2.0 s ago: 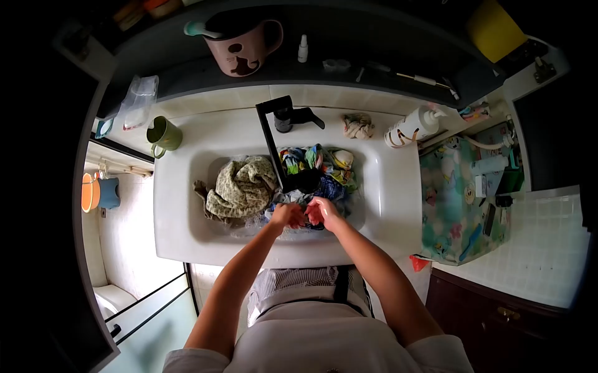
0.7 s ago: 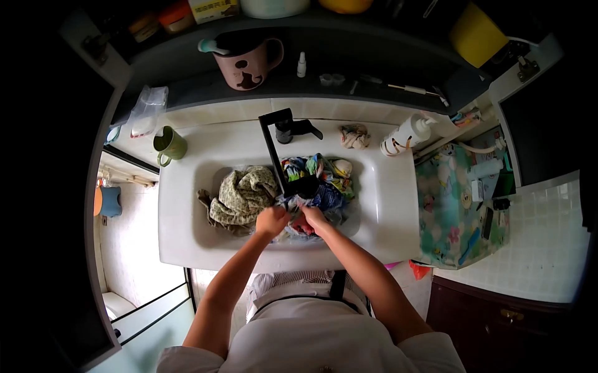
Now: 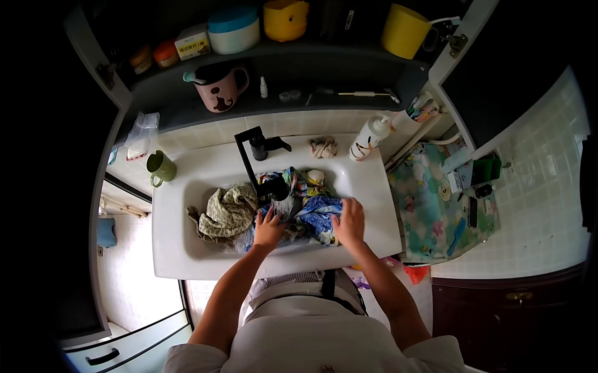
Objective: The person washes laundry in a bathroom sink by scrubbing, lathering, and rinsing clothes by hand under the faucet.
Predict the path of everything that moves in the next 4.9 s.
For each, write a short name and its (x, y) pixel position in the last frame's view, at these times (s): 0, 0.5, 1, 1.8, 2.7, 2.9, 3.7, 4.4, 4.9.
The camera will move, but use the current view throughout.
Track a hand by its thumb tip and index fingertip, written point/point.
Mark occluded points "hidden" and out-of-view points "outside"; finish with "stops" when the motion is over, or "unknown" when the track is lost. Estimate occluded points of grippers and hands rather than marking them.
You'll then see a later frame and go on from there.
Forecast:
blue and white patterned garment: (304, 220) (290, 225) (297, 225) (302, 214) (302, 218) (304, 220) (300, 212) (299, 214) (296, 219)
left hand: (283, 233)/(286, 223) (245, 234)/(250, 226) (265, 230)/(263, 214) (295, 230)/(288, 221) (288, 232)/(268, 209) (299, 231)/(279, 213) (290, 216)/(295, 227) (282, 216)/(282, 228) (279, 227)/(281, 236)
right hand: (336, 214)/(345, 200) (315, 215)/(312, 211) (330, 226)/(329, 209) (301, 212)/(311, 197) (318, 219)/(320, 210) (311, 214)/(315, 204) (293, 216)/(298, 226) (285, 220)/(286, 230) (292, 231)/(295, 238)

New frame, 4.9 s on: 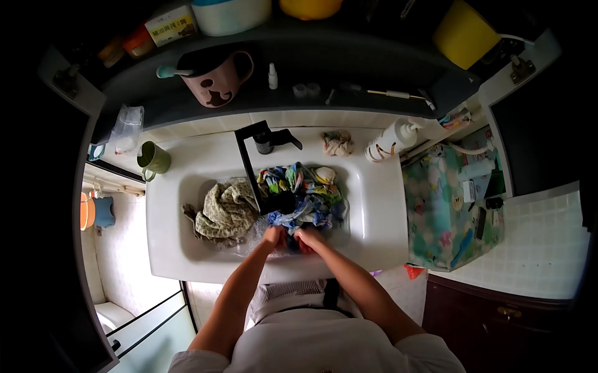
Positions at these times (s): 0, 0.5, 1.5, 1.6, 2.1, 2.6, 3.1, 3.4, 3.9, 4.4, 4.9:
blue and white patterned garment: (301, 220) (291, 229) (290, 227) (293, 229) (293, 229) (294, 232) (285, 235) (286, 233) (289, 228) (303, 233) (300, 234)
left hand: (282, 228)/(284, 237) (271, 209)/(267, 205) (295, 226)/(295, 234) (295, 222)/(294, 230) (299, 206)/(296, 215) (276, 213)/(269, 209) (316, 245)/(313, 244) (315, 246)/(307, 257) (300, 224)/(303, 234) (296, 217)/(299, 226) (298, 193)/(297, 205)
right hand: (296, 235)/(299, 242) (296, 197)/(307, 195) (298, 220)/(303, 233) (296, 216)/(297, 230) (299, 198)/(298, 209) (287, 216)/(293, 210) (300, 213)/(302, 224) (305, 219)/(310, 228) (307, 229)/(312, 238) (302, 218)/(302, 225) (298, 188)/(297, 198)

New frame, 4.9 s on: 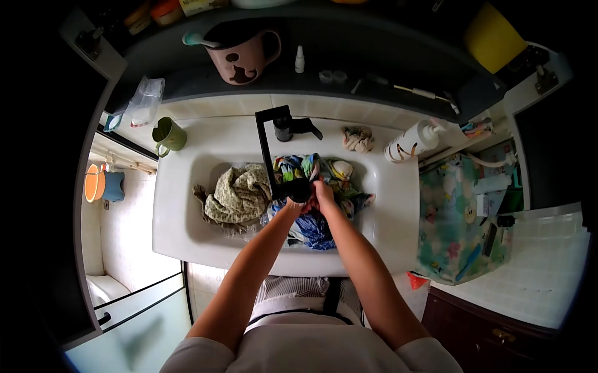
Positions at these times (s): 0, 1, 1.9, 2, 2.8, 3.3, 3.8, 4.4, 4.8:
blue and white patterned garment: (310, 227) (312, 226) (311, 218) (310, 219) (313, 221) (301, 217) (313, 218) (306, 217) (310, 218)
left hand: (313, 184)/(310, 197) (308, 195)/(307, 207) (289, 211)/(288, 221) (291, 208)/(286, 220) (321, 202)/(323, 214) (304, 214)/(308, 228) (295, 207)/(300, 215) (290, 221)/(275, 210) (288, 224)/(280, 222)
right hand: (314, 179)/(311, 190) (315, 187)/(311, 198) (322, 210)/(321, 218) (322, 212)/(321, 219) (344, 190)/(336, 196) (321, 217)/(324, 227) (312, 210)/(310, 220) (325, 224)/(341, 216) (330, 223)/(341, 227)

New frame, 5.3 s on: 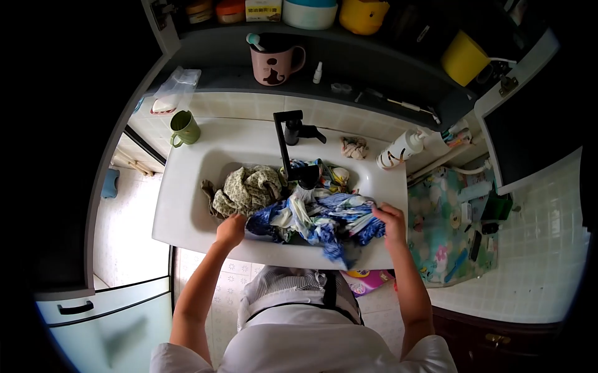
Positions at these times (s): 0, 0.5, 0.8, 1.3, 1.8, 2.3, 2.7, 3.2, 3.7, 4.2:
blue and white patterned garment: (316, 218) (359, 200) (346, 203) (317, 216) (317, 204) (304, 206) (313, 194) (313, 204) (309, 206) (313, 202)
left hand: (247, 226)/(245, 219) (329, 230)/(321, 202) (289, 210)/(286, 208) (297, 200)/(294, 201) (304, 202)/(301, 202) (297, 195)/(300, 192) (291, 201)/(291, 199) (306, 221)/(307, 231) (305, 214)/(306, 219) (273, 209)/(277, 219)
right hand: (375, 211)/(387, 219) (430, 168)/(424, 160) (390, 192)/(398, 199) (307, 214)/(312, 214) (307, 212)/(309, 218) (300, 193)/(299, 201) (323, 204)/(322, 210) (319, 215)/(322, 221) (316, 208)/(314, 218) (291, 220)/(293, 228)

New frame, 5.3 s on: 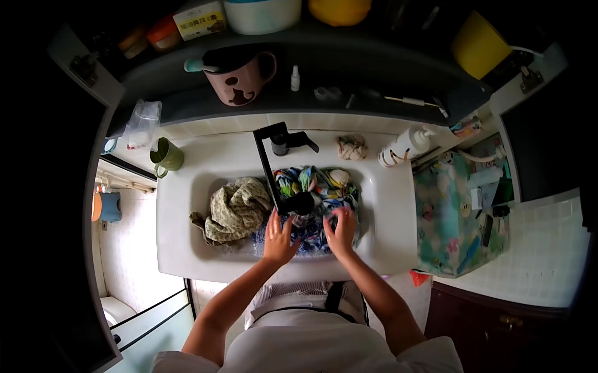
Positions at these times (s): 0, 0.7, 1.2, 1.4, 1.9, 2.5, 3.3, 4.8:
blue and white patterned garment: (308, 231) (310, 236) (349, 201) stops
green and yellow multicolored garment: (316, 183) (312, 184) (318, 198) (324, 215) (304, 235) (295, 234) (300, 239) (298, 231)
left hand: (298, 236)/(290, 217) (308, 242)/(298, 216) (282, 218)/(274, 210) (289, 208)/(277, 210) (270, 254)/(263, 248) (274, 267)/(257, 253) (300, 234)/(305, 240) (296, 226)/(293, 236)
right hand: (327, 219)/(335, 212) (313, 209)/(331, 183) (311, 232)/(317, 228) (327, 257)/(331, 252) (338, 232)/(342, 227) (326, 208)/(337, 206) (319, 277)/(329, 276) (309, 229)/(306, 241)

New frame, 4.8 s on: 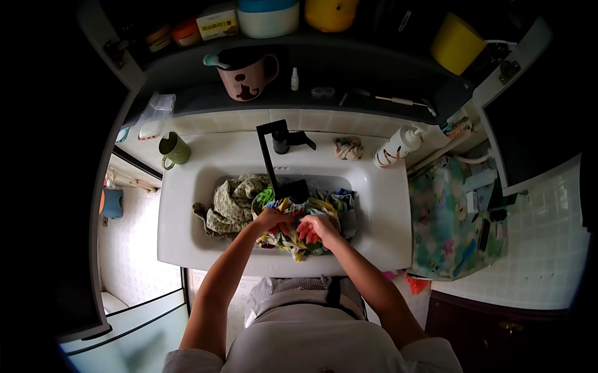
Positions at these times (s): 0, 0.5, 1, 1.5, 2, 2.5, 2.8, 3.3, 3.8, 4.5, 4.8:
green and yellow multicolored garment: (294, 222) (297, 208) (296, 204) (300, 203) (300, 200) (300, 199) (297, 198) (302, 204) (300, 215) (298, 212) (300, 209)
left hand: (293, 217)/(289, 226) (298, 200)/(299, 200) (281, 192)/(285, 195) (296, 205)/(297, 219) (293, 201)/(297, 213) (302, 220)/(302, 230) (305, 211)/(305, 229) (284, 177)/(280, 167) (304, 224)/(301, 218) (311, 235)/(314, 247) (308, 228)/(311, 241)
right hand: (304, 219)/(301, 231) (310, 192)/(306, 198) (314, 184)/(312, 191) (302, 208)/(301, 218) (301, 203)/(299, 214) (308, 224)/(308, 234) (309, 221)/(308, 230) (321, 186)/(325, 182) (325, 219)/(323, 214) (313, 221)/(318, 230) (310, 219)/(314, 225)

